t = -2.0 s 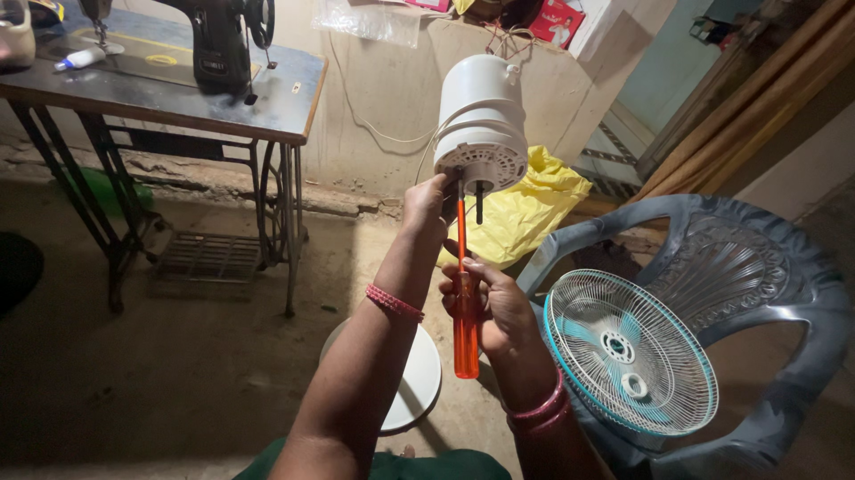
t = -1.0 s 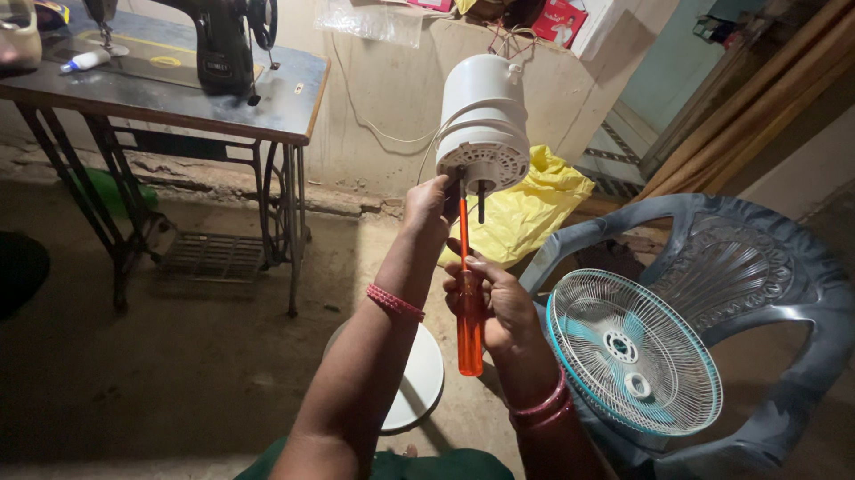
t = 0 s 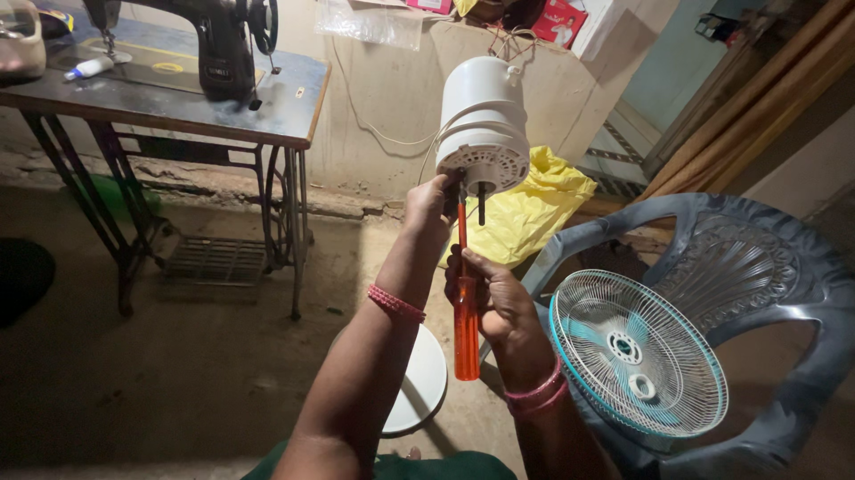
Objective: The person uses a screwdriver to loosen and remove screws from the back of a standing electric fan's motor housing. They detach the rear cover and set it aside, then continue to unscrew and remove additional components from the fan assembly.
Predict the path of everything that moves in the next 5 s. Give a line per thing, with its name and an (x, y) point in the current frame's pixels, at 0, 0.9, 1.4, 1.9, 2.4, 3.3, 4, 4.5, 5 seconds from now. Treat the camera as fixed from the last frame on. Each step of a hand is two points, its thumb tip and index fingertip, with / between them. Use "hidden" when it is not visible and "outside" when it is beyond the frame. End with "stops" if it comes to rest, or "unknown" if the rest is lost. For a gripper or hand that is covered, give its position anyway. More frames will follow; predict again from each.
orange-handled screwdriver: (465, 296) (470, 306) (470, 307) stops
right hand: (467, 251)/(458, 255) (481, 250)/(453, 244) (481, 252)/(452, 245) (480, 254)/(453, 247) (482, 254)/(452, 246) (484, 256)/(462, 252) stops

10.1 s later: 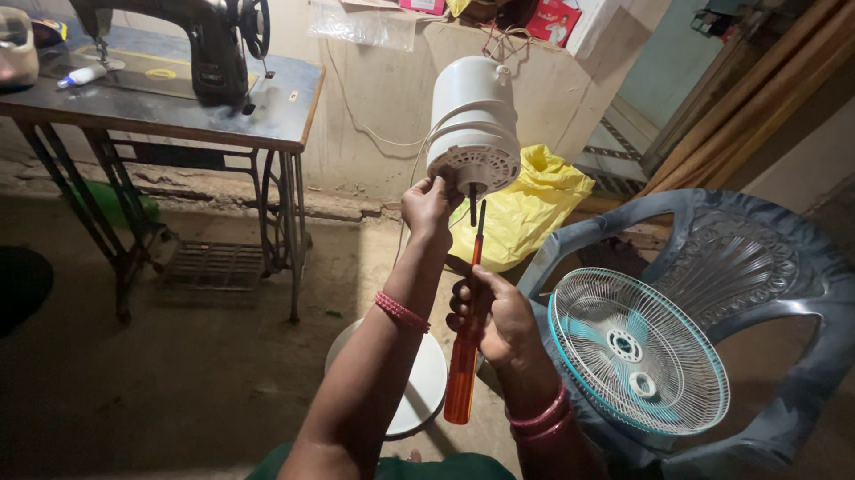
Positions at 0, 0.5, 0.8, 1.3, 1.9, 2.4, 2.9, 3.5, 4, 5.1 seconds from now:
orange-handled screwdriver: (469, 320) (469, 320) (470, 321) (497, 307) (551, 304) (596, 332) (622, 354) (630, 377) (599, 376) (610, 373)
left hand: (442, 175)/(449, 177) (442, 177)/(451, 178) (442, 179)/(450, 180) (467, 208)/(476, 213) (535, 254)/(548, 262) (586, 286)/(595, 296) (619, 316)/(616, 327) (594, 372)/(595, 371) (600, 404)/(588, 390) (589, 382)/(590, 368)
right hand: (479, 267)/(460, 268) (480, 267)/(455, 265) (479, 268)/(448, 261) (495, 267)/(484, 255) (550, 266)/(544, 254) (601, 297)/(591, 290) (637, 326)/(627, 323) (616, 364)/(616, 367) (600, 380)/(601, 381) (620, 369)/(619, 364)

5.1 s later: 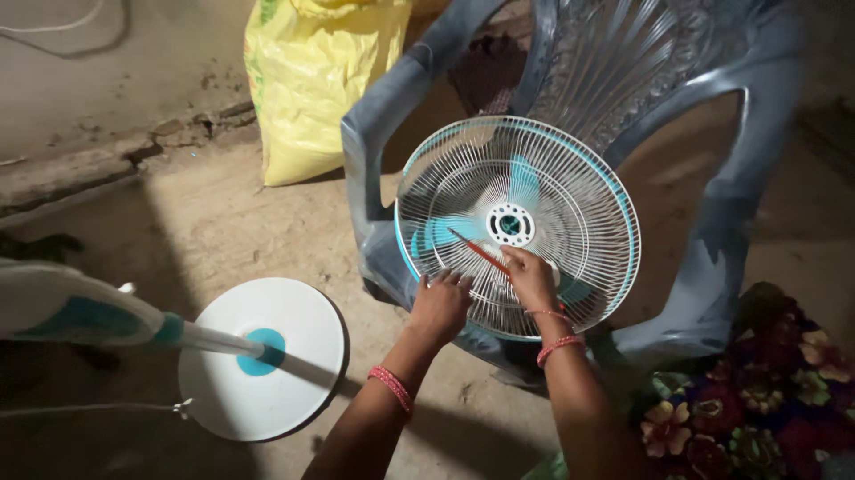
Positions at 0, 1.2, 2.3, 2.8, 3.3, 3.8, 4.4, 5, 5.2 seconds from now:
orange-handled screwdriver: (497, 263) (541, 267) stops
white pedestal fan with motor housing: (80, 309) (80, 309) (120, 22) (149, 30) outside outside outside outside (119, 0)
right hand: (506, 257)/(503, 248) outside outside outside outside outside outside outside outside

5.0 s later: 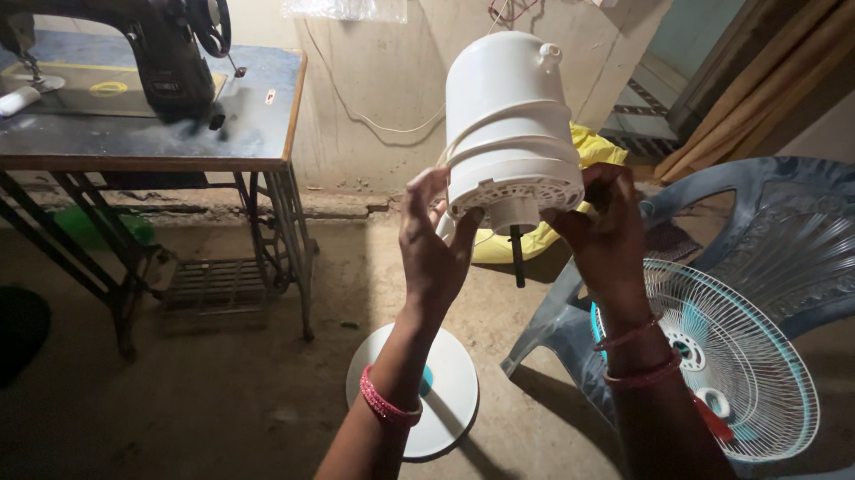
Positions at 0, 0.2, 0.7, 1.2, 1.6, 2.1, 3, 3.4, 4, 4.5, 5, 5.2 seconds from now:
white pedestal fan with motor housing: (512, 132) (509, 135) (507, 128) (504, 127) (506, 132) (508, 131) (514, 138) (511, 145) (558, 153) (554, 169) stops
left hand: (482, 207)/(445, 169) (485, 211)/(465, 140) (474, 213)/(443, 164) (476, 210)/(441, 192) (463, 216)/(446, 208) (455, 234)/(440, 193) (471, 223)/(476, 178) (491, 229)/(487, 181) (507, 224)/(501, 192) (519, 223)/(500, 167) (532, 230)/(504, 168) (537, 240)/(503, 170)
right hand: (541, 213)/(577, 177) (539, 210)/(573, 143) (540, 215)/(571, 163) (532, 215)/(563, 179) (496, 227)/(510, 196) (503, 234)/(509, 207) (589, 198)/(616, 183) (528, 231)/(582, 178) (539, 244)/(544, 226) (550, 244)/(545, 231) (550, 235)/(535, 220) (550, 227)/(536, 218)

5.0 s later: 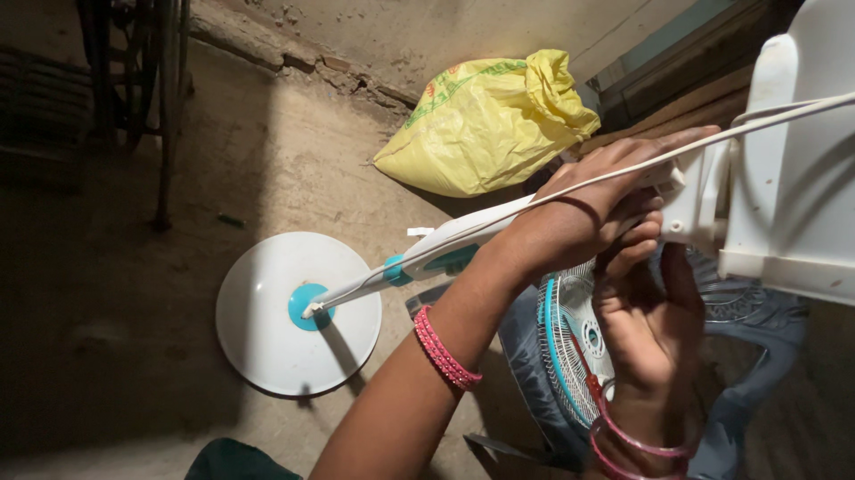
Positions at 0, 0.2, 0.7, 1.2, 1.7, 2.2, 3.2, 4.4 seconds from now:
white pedestal fan with motor housing: (791, 167) (789, 165) (788, 160) (786, 162) (781, 173) (802, 173) (783, 188) (839, 194)
left hand: (656, 229)/(706, 124) (655, 245)/(706, 127) (651, 229)/(700, 127) (635, 192)/(669, 121) (641, 200)/(663, 139) (636, 194)/(661, 130) (633, 196)/(658, 131) (607, 196)/(650, 132)
right hand: (681, 247)/(661, 215) (677, 233)/(660, 212) (675, 241)/(662, 221) (660, 243)/(644, 219) (664, 244)/(655, 224) (685, 242)/(766, 229) (739, 271)/(781, 255) (742, 275)/(774, 267)

